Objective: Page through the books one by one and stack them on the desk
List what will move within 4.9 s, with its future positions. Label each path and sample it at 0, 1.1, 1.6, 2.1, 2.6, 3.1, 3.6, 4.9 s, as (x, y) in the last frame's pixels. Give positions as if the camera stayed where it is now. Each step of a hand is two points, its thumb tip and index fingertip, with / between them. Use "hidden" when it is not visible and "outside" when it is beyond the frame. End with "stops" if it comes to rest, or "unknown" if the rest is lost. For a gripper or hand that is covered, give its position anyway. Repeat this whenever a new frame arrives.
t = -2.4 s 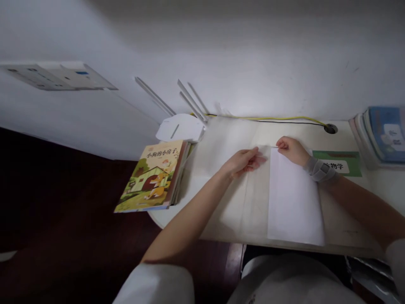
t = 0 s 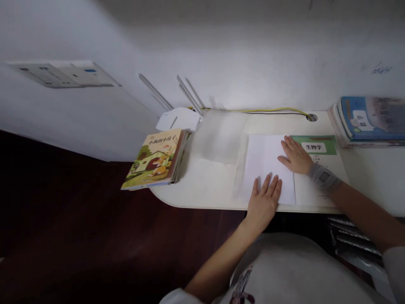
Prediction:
green biology textbook in clear cover: (294, 171) (295, 171) (313, 172) (317, 171) (306, 177) (297, 177) stops
left hand: (273, 197)/(282, 182) (239, 170)/(237, 167) (275, 165)/(278, 158) (316, 154)/(308, 141) (281, 154)/(272, 150) (265, 160)/(258, 158) (270, 150)/(273, 140) (261, 147)/(262, 148)
right hand: (278, 158)/(280, 142) (271, 204)/(278, 172) (278, 202)/(293, 167) unknown

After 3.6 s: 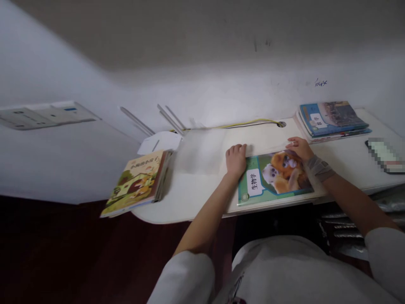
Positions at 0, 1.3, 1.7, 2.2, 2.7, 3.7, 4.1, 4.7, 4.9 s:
left hand: (247, 156)/(249, 148) (240, 156)/(241, 156) (244, 156)/(241, 149) (277, 176)/(269, 163) (251, 169)/(243, 161) (247, 165)/(237, 159) (240, 157)/(235, 151) (245, 158)/(243, 156) (244, 158)/(241, 157)
right hand: (288, 148)/(286, 141) (293, 147)/(292, 149) (293, 146)/(291, 148) (280, 154)/(280, 146) (284, 165)/(285, 157) (279, 158)/(284, 148) (276, 158)/(276, 149) (286, 149)/(283, 146) (288, 147)/(286, 148)

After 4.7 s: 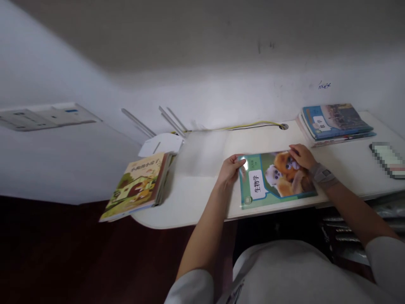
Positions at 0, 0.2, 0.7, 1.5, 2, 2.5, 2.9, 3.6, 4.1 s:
green biology textbook in clear cover: (277, 177) (276, 177) (277, 178) (280, 179) (280, 180) (281, 183) (286, 182) (328, 133) (341, 112)
left hand: (248, 162)/(245, 158) (247, 161)/(244, 160) (247, 158)/(241, 165) (248, 159)/(244, 161) (249, 161)/(245, 163) (244, 156)/(246, 166) (242, 160)/(246, 164) (276, 125)/(284, 127) (305, 115)/(301, 112)
right hand: (289, 152)/(286, 148) (291, 150)/(289, 151) (290, 148)/(296, 155) (298, 150)/(298, 151) (295, 152)/(297, 153) (295, 152)/(297, 153) (297, 154)/(298, 148) (350, 142)/(347, 139) unknown

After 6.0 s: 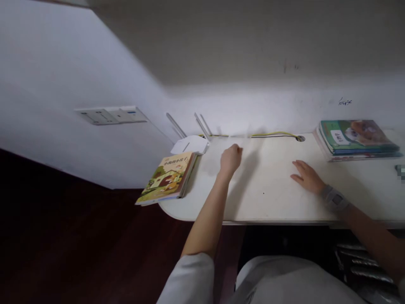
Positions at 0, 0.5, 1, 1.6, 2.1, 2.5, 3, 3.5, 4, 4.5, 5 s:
yellow storybook with house picture: (166, 177) (166, 177) (166, 177) (166, 177) (169, 177) (207, 178) (260, 179) (258, 180) (205, 150) (168, 179) (169, 175)
clear plastic book cover: (233, 144) (265, 169) (282, 181) (279, 186) (274, 183) (274, 183) (274, 183) (274, 183) (274, 183) (270, 185) (264, 193)
left hand: (242, 149)/(241, 153) (240, 160)/(241, 164) (238, 183)/(240, 177) (224, 176)/(219, 169) (184, 181)/(179, 181) unknown
right hand: (291, 175)/(290, 162) (292, 198)/(304, 175) (329, 188)/(321, 178) (320, 204)/(313, 194) (287, 209)/(284, 193) (280, 221)/(277, 199) (292, 204)/(289, 191) (291, 207)/(288, 193) (291, 209)/(289, 196) (280, 216)/(276, 200) (275, 216)/(272, 208)

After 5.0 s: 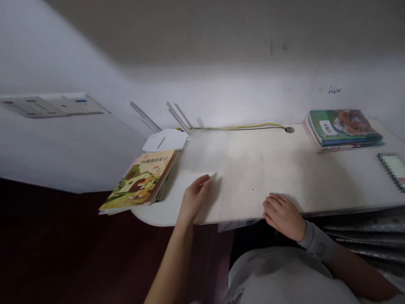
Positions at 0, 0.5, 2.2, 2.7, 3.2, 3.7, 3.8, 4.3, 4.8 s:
clear plastic book cover: (253, 191) (251, 189) (216, 185) (202, 188) (213, 182) (226, 180) (227, 181) (230, 182) (234, 183)
left hand: (211, 181)/(210, 177) (219, 183)/(221, 181) (175, 186)/(173, 182) (153, 181)/(155, 185) unknown
right hand: (266, 214)/(262, 206) (262, 215)/(259, 204) (268, 218)/(264, 201) (249, 214)/(248, 204) (258, 210)/(255, 201) (264, 212)/(259, 200) (267, 210)/(261, 200) (274, 208)/(268, 198) (275, 208)/(268, 198)

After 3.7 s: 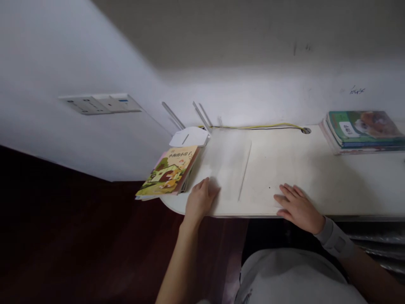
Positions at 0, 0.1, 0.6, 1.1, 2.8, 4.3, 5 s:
clear plastic book cover: (244, 176) (245, 176) (248, 178) (252, 179) (260, 179) (265, 180) (268, 179)
left hand: (216, 188)/(210, 178) (213, 187)/(209, 180) (211, 193)/(209, 188) (217, 190)/(215, 189) (225, 190)/(219, 184) (221, 187)/(220, 178) (223, 187)/(223, 179)
right hand: (281, 209)/(276, 197) (283, 208)/(278, 197) (290, 206)/(284, 196) (292, 207)/(285, 196) unknown

